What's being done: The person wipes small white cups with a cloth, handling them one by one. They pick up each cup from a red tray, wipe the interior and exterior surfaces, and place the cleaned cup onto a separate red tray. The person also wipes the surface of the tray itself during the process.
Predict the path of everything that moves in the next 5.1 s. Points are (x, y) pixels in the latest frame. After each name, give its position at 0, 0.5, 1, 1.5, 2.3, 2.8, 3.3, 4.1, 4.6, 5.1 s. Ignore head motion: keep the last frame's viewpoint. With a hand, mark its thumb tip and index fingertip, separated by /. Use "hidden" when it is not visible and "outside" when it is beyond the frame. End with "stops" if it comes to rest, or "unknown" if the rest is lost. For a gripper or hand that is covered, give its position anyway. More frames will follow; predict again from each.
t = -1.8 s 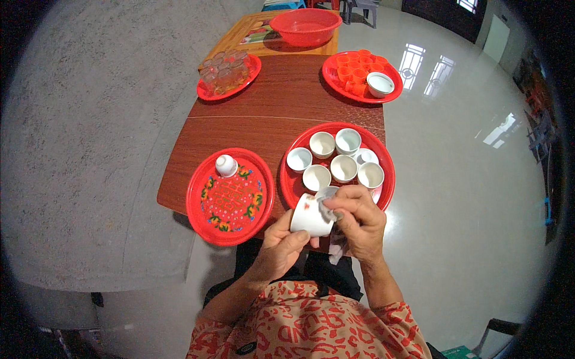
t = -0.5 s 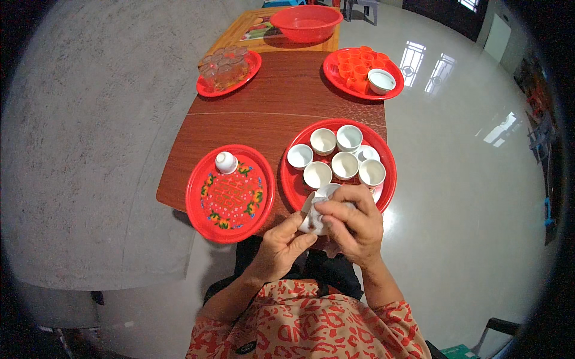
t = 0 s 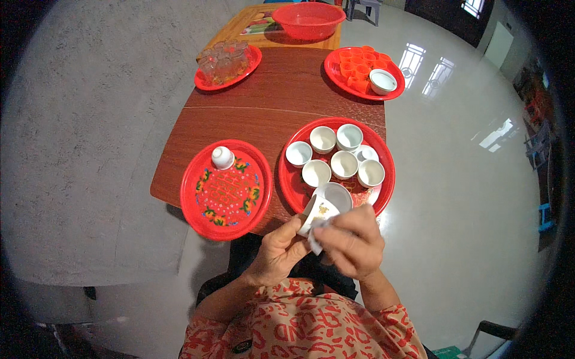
white cup with gold and red motif: (318, 217) (320, 224) (316, 220) (313, 221) (318, 230) (311, 230) (307, 223) (320, 239) (313, 238) (312, 239)
grey wiping cloth: (319, 236) (336, 231) (317, 231) (315, 228) (327, 231) (323, 240) (322, 234) (327, 233) (313, 249) (320, 246)
left hand: (312, 241)/(319, 216) (314, 245)/(321, 222) (312, 245)/(320, 215) (314, 245)/(320, 228) (316, 252)/(321, 228) (307, 252)/(315, 233) (304, 245)/(309, 229) (317, 260)/(322, 240) (316, 265)/(315, 250) (316, 266)/(320, 238)
right hand: (324, 238)/(321, 229) (337, 216)/(330, 204) (320, 235)/(317, 222) (322, 230)/(319, 216) (331, 224)/(326, 210) (327, 240)/(326, 226) (328, 238)/(327, 222) (333, 234)/(328, 220) (322, 253)/(317, 239) (329, 249)/(325, 233)

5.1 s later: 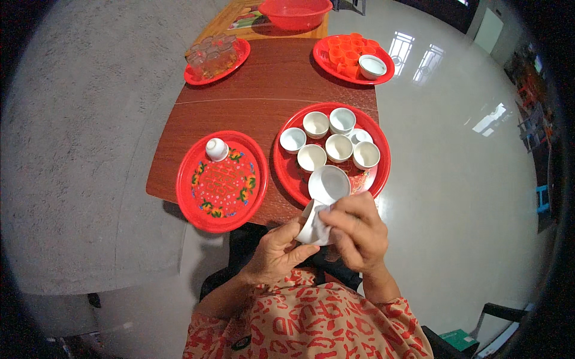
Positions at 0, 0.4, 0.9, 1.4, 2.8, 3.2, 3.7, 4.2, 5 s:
white cup with gold and red motif: (312, 223) (317, 236) (309, 215) (307, 217) (305, 202) (312, 211) (317, 228) (311, 215) (292, 208)
grey wiping cloth: (321, 228) (325, 230) (323, 224) (333, 241) (313, 216) (307, 226) (318, 211) (336, 245) (309, 202)
left hand: (317, 250)/(319, 222) (317, 259)/(319, 233) (315, 242)/(312, 218) (305, 241)/(305, 217) (306, 223)/(308, 201) (314, 234)/(314, 208) (317, 249)/(320, 221) (315, 237)/(313, 215) (302, 220)/(294, 188)
right hand: (330, 231)/(325, 214) (331, 234)/(325, 216) (329, 229)/(325, 209) (338, 215)/(325, 198) (322, 228)/(316, 212) (323, 232)/(314, 218) (329, 217)/(319, 200) (334, 204)/(317, 201) (310, 213)/(309, 187)

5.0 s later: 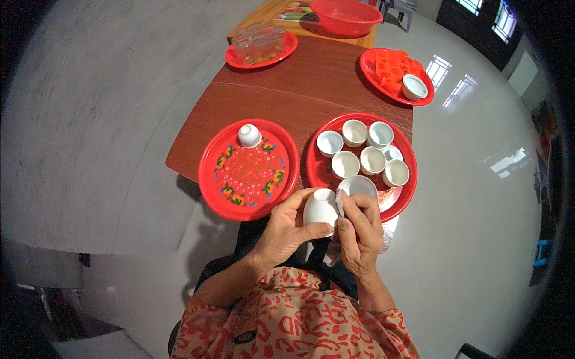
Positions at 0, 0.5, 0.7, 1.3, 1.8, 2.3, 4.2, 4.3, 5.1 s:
white cup with gold and red motif: (321, 210) (309, 201) (303, 198) (256, 178) (233, 152) (234, 149) (230, 144) stops
white cup with gold and red motif: (345, 165) (345, 165) (345, 165) (345, 165) (345, 165) (345, 165) (340, 166) (340, 166) (353, 185)
grey wiping cloth: (340, 208) (333, 217) (328, 219) (286, 230) (255, 199) (257, 198) hidden hidden (402, 221)
wide white bowl: (358, 190) (358, 190) (358, 190) (358, 190) (358, 190) (358, 190) (370, 197) (371, 197) (381, 190)
left hand: (330, 225)/(326, 191) (291, 208)/(312, 184) (290, 205)/(306, 182) (266, 185)/(256, 165) (242, 159)/(226, 142) (243, 157)/(223, 139) (332, 185)/(337, 176) (332, 186)/(336, 176) (341, 190)/(346, 191)
right hand: (338, 219)/(343, 194) (339, 209)/(336, 187) (333, 206)/(327, 190) (288, 212)/(277, 194) (243, 186)/(247, 156) (241, 182)/(248, 157) (376, 221)/(377, 211) (377, 221)/(378, 210) (400, 218)/(411, 209)

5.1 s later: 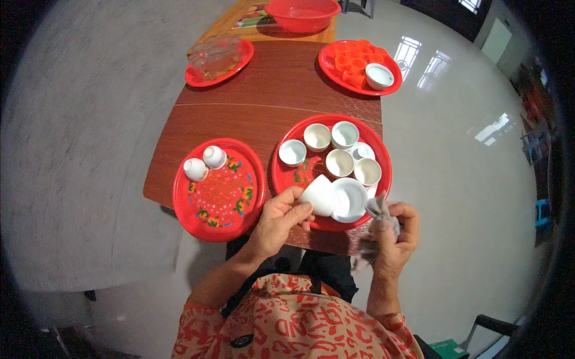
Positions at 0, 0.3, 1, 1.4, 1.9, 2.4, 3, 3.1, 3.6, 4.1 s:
white cup with gold and red motif: (319, 196) (325, 199) (313, 211) (307, 215) (307, 220) (307, 230) (305, 233) (306, 232) (306, 250) (284, 225)
grey wiping cloth: (377, 224) (320, 215) (337, 235) (323, 208) (312, 220) (305, 237) (320, 235) (323, 234) (336, 232) (329, 225)
left hand: (308, 202)/(314, 201) (318, 217)/(320, 212) (326, 234)/(319, 219) (308, 224)/(306, 192) (310, 227)/(305, 195) (309, 241)/(308, 210) (303, 241)/(314, 212) (303, 241)/(311, 210) (306, 279)/(315, 221) (293, 253)/(287, 194)
right hand: (374, 222)/(386, 211) (330, 223)/(332, 210) (340, 212)/(340, 203) (326, 221)/(329, 208) (327, 231)/(331, 221) (319, 262)/(309, 245) (316, 252)/(306, 240) (321, 255)/(306, 242) (343, 238)/(341, 202) (334, 243)/(339, 226)

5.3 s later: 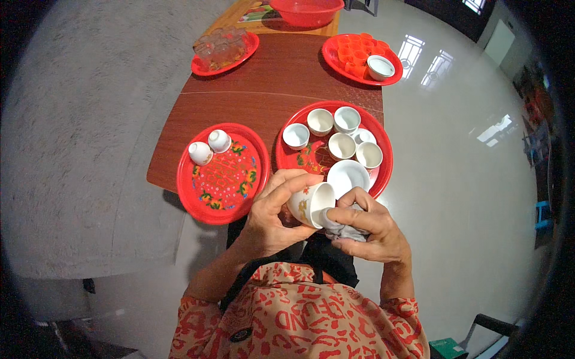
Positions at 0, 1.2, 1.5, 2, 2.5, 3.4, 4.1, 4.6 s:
white cup with gold and red motif: (312, 205) (307, 213) (308, 220) (309, 218) (313, 222) (307, 223) (303, 221) (300, 220)
grey wiping cloth: (344, 225) (339, 202) (330, 236) (339, 215) (348, 211) (334, 205) (332, 214) (332, 206)
left hand: (318, 226)/(319, 179) (314, 232)/(317, 192) (310, 235)/(320, 199) (312, 244)/(322, 196) (313, 242)/(320, 198) (310, 238)/(312, 197) (309, 244)/(309, 199) (306, 243)/(302, 197)
right hand: (344, 241)/(327, 217) (334, 222)/(318, 204) (338, 242)/(312, 226) (348, 232)/(325, 212) (337, 237)/(333, 221) (318, 213)/(327, 190) (315, 218)/(324, 198) (320, 215)/(330, 199)

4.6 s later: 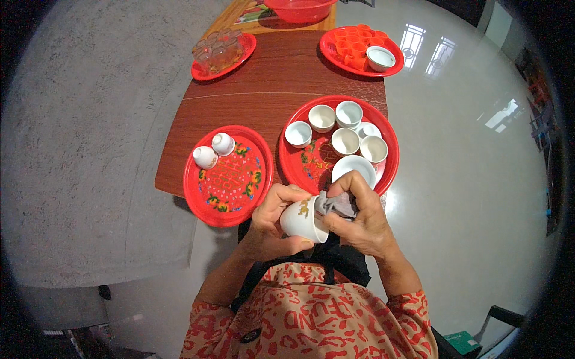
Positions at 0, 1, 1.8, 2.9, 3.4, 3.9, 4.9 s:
white cup with gold and red motif: (304, 220) (313, 193) (309, 200) (309, 201) (312, 207) (303, 197) (306, 205)
grey wiping cloth: (336, 205) (332, 199) (333, 194) (320, 211) (330, 182) (324, 217) (324, 214)
left hand: (311, 243)/(304, 196) (317, 210)/(321, 189) (312, 218)/(315, 197) (317, 224)/(319, 190) (314, 225)/(318, 205) (302, 224)/(305, 184) (313, 230)/(318, 206)
right hand: (324, 214)/(334, 197) (323, 211)/(323, 190) (326, 202)/(326, 181) (313, 223)/(309, 205) (326, 187)/(323, 177) (312, 225)/(319, 206) (313, 224)/(313, 207)

